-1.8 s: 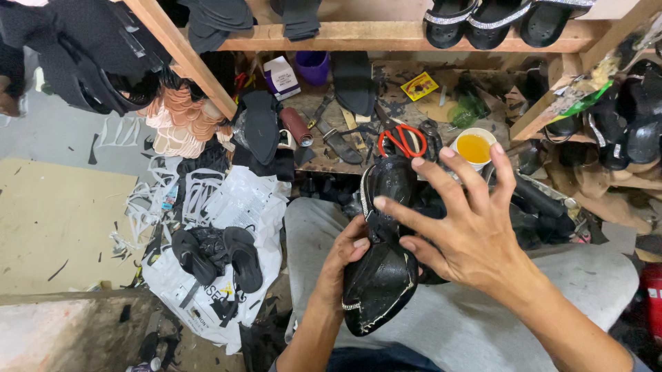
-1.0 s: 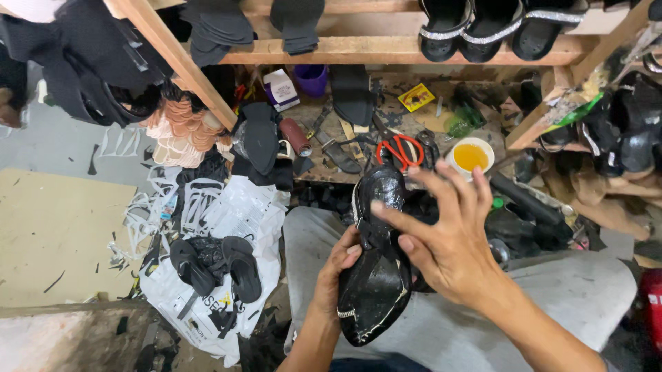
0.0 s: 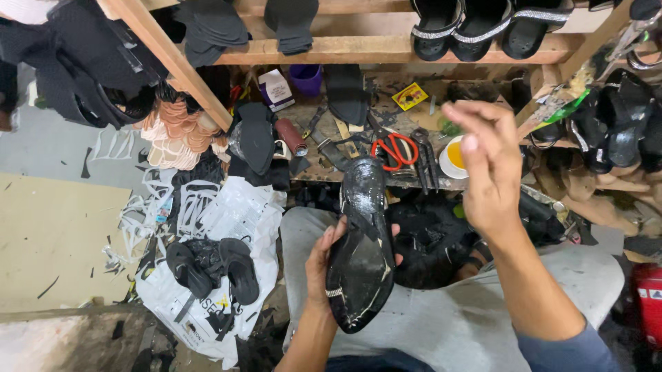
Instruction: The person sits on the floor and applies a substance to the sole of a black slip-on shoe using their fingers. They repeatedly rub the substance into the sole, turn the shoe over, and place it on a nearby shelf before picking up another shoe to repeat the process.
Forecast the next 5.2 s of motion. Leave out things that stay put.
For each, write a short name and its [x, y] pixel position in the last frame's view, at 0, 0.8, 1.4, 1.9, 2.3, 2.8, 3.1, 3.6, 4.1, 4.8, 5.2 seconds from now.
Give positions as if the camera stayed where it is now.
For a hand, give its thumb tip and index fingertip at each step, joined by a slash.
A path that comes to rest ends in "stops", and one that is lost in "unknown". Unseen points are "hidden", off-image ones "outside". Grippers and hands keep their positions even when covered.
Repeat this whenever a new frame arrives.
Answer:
black pointed shoe with rhinestone strap: [362, 248] [374, 234] [364, 237] [375, 216] [360, 217] [350, 230] [454, 214] outside outside outside outside
left hand: [327, 229]/[367, 209] [349, 223]/[373, 193] [335, 221]/[363, 201] [351, 199]/[371, 172] [338, 202]/[354, 182] [333, 214]/[358, 216] [427, 207]/[446, 207] outside outside outside outside
right hand: [466, 145]/[448, 123] [452, 170]/[420, 167] [443, 156]/[458, 154] [404, 238]/[378, 217] [374, 249]/[363, 224] [603, 146]/[608, 116] [657, 185]/outside [641, 194]/[657, 196] [602, 176]/[617, 182] [587, 172]/[613, 174] [598, 170]/[621, 175]

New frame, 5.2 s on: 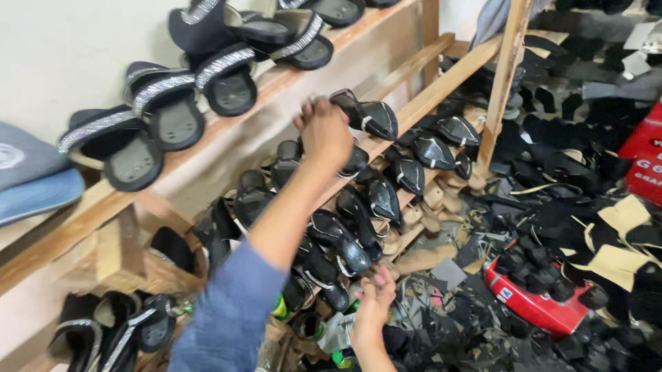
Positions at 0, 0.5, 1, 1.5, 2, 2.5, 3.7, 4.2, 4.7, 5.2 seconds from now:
black pointed shoe with rhinestone strap: [76, 335] [76, 335] [76, 335] [76, 335] [76, 335] outside outside outside outside outside
left hand: [349, 111]/[347, 101] [329, 364]/[330, 350] outside outside [119, 363]/[92, 346] outside outside outside outside outside
right hand: [367, 270]/[385, 254] [371, 261]/[396, 246] [378, 304]/[394, 273] [351, 371]/[347, 347] outside/[323, 368] outside/[310, 347] [280, 371]/[268, 333] outside outside outside

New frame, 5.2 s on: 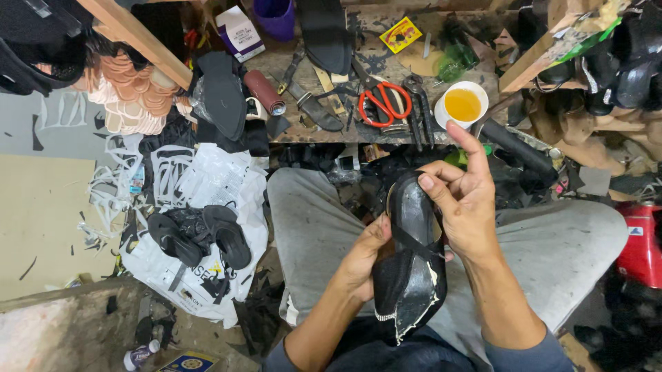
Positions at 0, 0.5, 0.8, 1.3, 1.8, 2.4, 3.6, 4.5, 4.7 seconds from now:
black pointed shoe with rhinestone strap: [412, 258] [379, 248] [371, 238] [390, 224] [392, 226] [391, 227] [387, 226] [393, 231] [394, 234]
left hand: [387, 221]/[409, 215] [356, 211]/[363, 219] [344, 197]/[364, 192] [368, 182]/[387, 176] [368, 180]/[385, 179] [372, 181]/[389, 179] [363, 180]/[382, 168] [373, 177]/[382, 178] [375, 184]/[386, 179]
right hand: [421, 179]/[453, 126] [475, 122]/[466, 92] [478, 114]/[464, 94] [450, 230]/[402, 183] [408, 227]/[396, 180] [415, 224]/[395, 178] [410, 227]/[391, 185] [423, 233]/[396, 210] [426, 235]/[398, 214]

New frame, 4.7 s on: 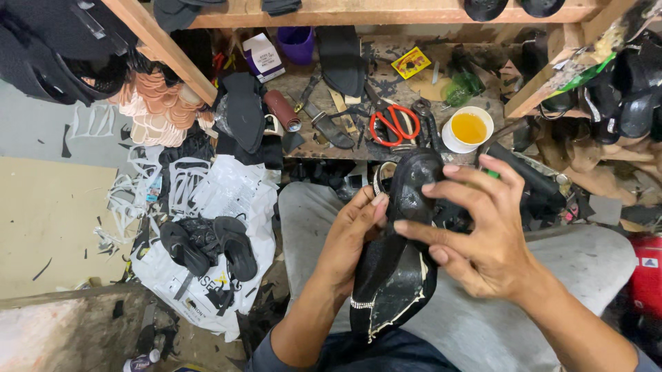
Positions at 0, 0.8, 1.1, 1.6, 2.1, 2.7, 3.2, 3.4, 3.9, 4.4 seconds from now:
black pointed shoe with rhinestone strap: [399, 248] [393, 251] [399, 232] [382, 232] [394, 224] [398, 227] [400, 226] [401, 224] [387, 223] [373, 221]
left hand: [383, 199]/[393, 194] [376, 199]/[393, 191] [353, 210]/[416, 206] [338, 221]/[387, 192] [360, 220]/[394, 192] [373, 235]/[394, 203] [379, 236]/[394, 204] [377, 236]/[395, 204] [348, 232]/[371, 213] [343, 215]/[370, 207]
right hand: [430, 248]/[403, 227] [448, 186]/[466, 112] [441, 162]/[498, 86] [477, 143]/[466, 111] [469, 231]/[431, 194] [430, 241]/[410, 193] [420, 238]/[413, 204] [427, 241]/[416, 207] [511, 128]/[499, 113] [461, 137]/[472, 135]

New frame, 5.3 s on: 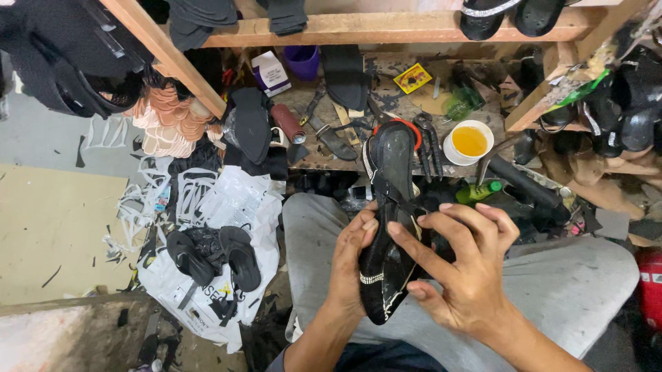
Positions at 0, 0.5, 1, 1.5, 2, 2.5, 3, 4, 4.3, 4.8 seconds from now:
black pointed shoe with rhinestone strap: [390, 225] [395, 225] [396, 228] [399, 233] [374, 230] [376, 227] [398, 218] [399, 228] stops
left hand: [370, 224]/[377, 234] [372, 226]/[382, 233] [374, 227]/[383, 237] [378, 232]/[388, 235] [346, 223]/[382, 210] [349, 209]/[390, 201] [377, 215]/[395, 192] [380, 211]/[394, 210] [384, 209]/[397, 212] [379, 206]/[399, 210]
right hand: [406, 282]/[397, 225] [412, 279]/[401, 233] [408, 279]/[400, 241] [426, 242]/[407, 217] [464, 168]/[444, 174] [462, 154]/[475, 153] [420, 262]/[405, 212] [421, 281]/[400, 234] [417, 281]/[396, 238] [409, 294]/[391, 254]

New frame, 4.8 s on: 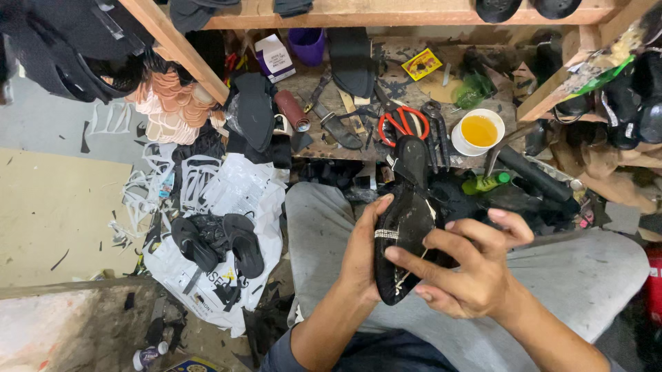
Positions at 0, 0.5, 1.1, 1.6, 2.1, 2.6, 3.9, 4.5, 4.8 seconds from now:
black pointed shoe with rhinestone strap: [407, 222] [410, 224] [410, 218] [412, 216] [414, 220] [400, 170] [389, 212] [404, 210] [411, 217]
left hand: [384, 197]/[404, 201] [390, 198]/[414, 208] [391, 199]/[406, 200] [390, 219]/[411, 194] [379, 217]/[422, 204] [406, 240]/[366, 181] [419, 237]/[359, 209] [439, 252]/[383, 219] [442, 255]/[384, 220]
right hand: [412, 287]/[395, 246] [414, 299]/[393, 268] [411, 270]/[396, 241] [436, 246]/[425, 214] [496, 187]/[516, 142] [489, 174]/[509, 140] [464, 143]/[476, 143] [442, 268]/[412, 209] [452, 261]/[417, 213]

